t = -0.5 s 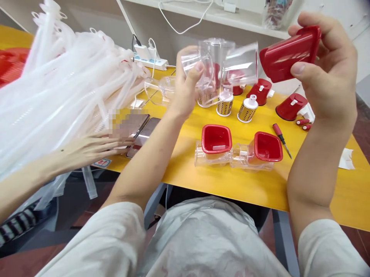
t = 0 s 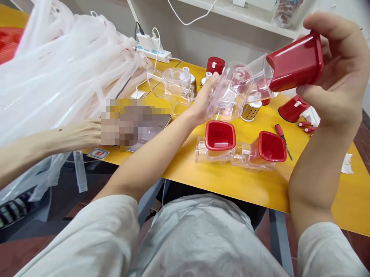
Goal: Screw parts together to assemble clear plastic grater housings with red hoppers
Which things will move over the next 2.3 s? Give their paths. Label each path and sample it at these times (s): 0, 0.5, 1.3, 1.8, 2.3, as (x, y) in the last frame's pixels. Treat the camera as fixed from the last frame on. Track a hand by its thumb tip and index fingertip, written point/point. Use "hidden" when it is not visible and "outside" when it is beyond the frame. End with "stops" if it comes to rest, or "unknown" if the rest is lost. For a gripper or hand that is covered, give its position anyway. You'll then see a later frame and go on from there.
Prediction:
red plastic hopper insert: (295, 62) (256, 85) (257, 105) (252, 111) (253, 110)
clear plastic grater housing: (237, 88) (232, 97) (244, 120) (243, 124) (245, 124)
left hand: (212, 62)/(233, 86) (226, 77)/(240, 102) (223, 68)/(228, 88) (223, 78)/(217, 65) (226, 90)/(219, 75)
right hand: (299, 89)/(309, 17) (269, 108)/(248, 60) (252, 116)/(240, 86) (246, 125)/(235, 98) (262, 113)/(253, 89)

